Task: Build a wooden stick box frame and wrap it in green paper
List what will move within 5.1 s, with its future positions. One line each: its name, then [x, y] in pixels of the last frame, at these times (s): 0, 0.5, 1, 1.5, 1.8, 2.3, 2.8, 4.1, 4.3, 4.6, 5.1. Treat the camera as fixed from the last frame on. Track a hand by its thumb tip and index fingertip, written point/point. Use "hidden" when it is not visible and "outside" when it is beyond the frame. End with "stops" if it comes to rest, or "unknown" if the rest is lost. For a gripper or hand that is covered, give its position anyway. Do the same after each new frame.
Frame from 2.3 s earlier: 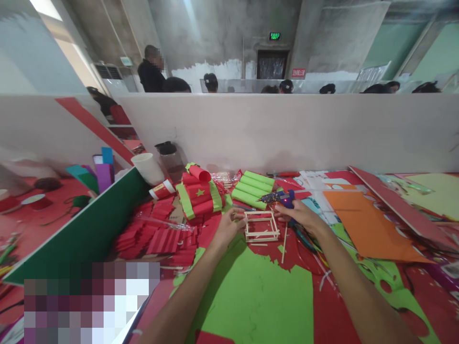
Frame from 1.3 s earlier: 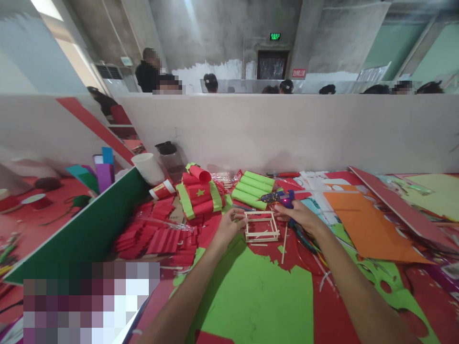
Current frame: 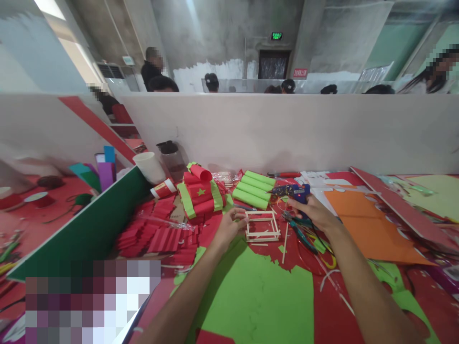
blue hot glue gun: [296, 192] [292, 193] [283, 197] [283, 197] [283, 198] [283, 198] [283, 198] [284, 197] [284, 197] [284, 197] [284, 206]
right hand: [288, 202]/[295, 209] [285, 202]/[285, 206] [277, 207]/[276, 207] [277, 208]/[276, 207] [277, 207]/[276, 207] [277, 207]/[277, 207] [278, 207]/[277, 207] [278, 207]/[276, 207] [278, 207]/[277, 207] [278, 206]/[278, 206] [279, 219]/[279, 217]

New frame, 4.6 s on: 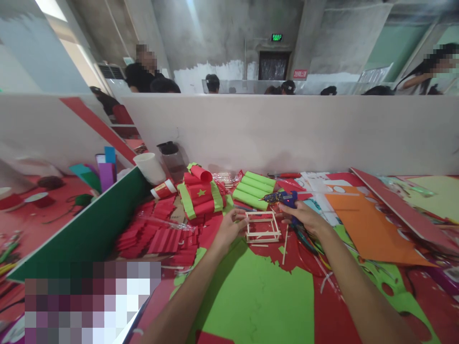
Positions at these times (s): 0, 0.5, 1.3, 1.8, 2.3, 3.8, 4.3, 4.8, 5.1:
blue hot glue gun: [285, 198] [284, 206] [274, 214] [271, 218] [273, 217] [304, 207] [303, 212] stops
right hand: [278, 207]/[278, 207] [280, 220]/[279, 218] [271, 225]/[274, 227] [269, 227]/[276, 229] [269, 226]/[275, 229] [301, 220]/[308, 223] [303, 224]/[302, 223] stops

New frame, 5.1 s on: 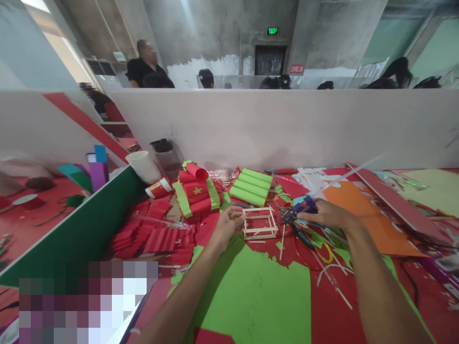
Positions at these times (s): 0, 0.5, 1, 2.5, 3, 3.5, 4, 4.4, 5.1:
right hand: [298, 216]/[300, 218] [298, 216]/[298, 218] [300, 216]/[302, 218] [307, 217]/[313, 214] [291, 226]/[287, 221] [281, 236]/[279, 236] [280, 233]/[277, 234] stops

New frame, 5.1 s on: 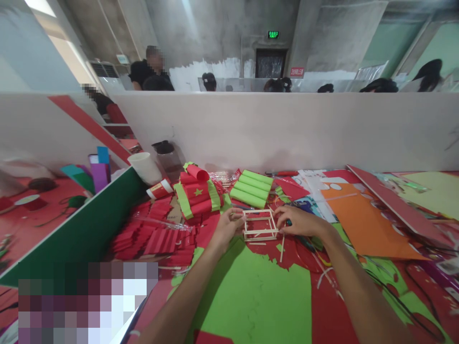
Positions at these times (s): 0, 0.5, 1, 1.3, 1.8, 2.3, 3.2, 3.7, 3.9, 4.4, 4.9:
right hand: [281, 232]/[279, 234] [278, 236]/[278, 232] [277, 236]/[278, 232] [277, 236]/[276, 230] [277, 236]/[276, 229] [277, 240]/[278, 230] [277, 238]/[278, 230] [276, 238]/[279, 230] [276, 238]/[279, 230] [280, 233]/[274, 226] [280, 227]/[269, 220]

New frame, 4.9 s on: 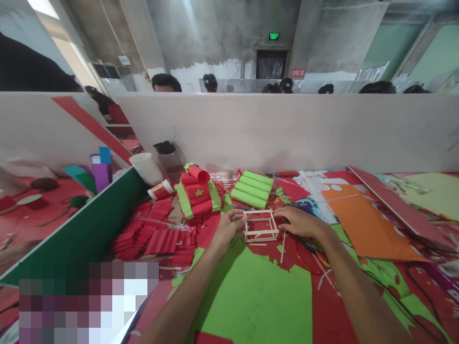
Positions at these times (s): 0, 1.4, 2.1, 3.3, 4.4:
right hand: [281, 228]/[270, 221] [279, 238]/[280, 233] [278, 240]/[282, 239] stops

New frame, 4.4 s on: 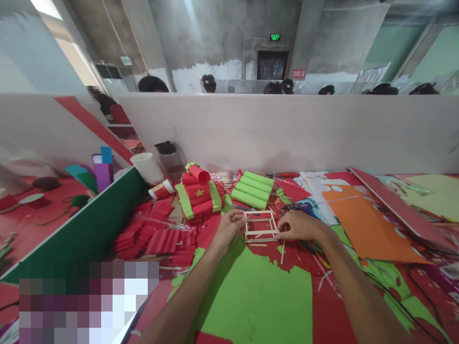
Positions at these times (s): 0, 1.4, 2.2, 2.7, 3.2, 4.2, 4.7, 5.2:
right hand: [278, 238]/[283, 239] [279, 241]/[269, 203] stops

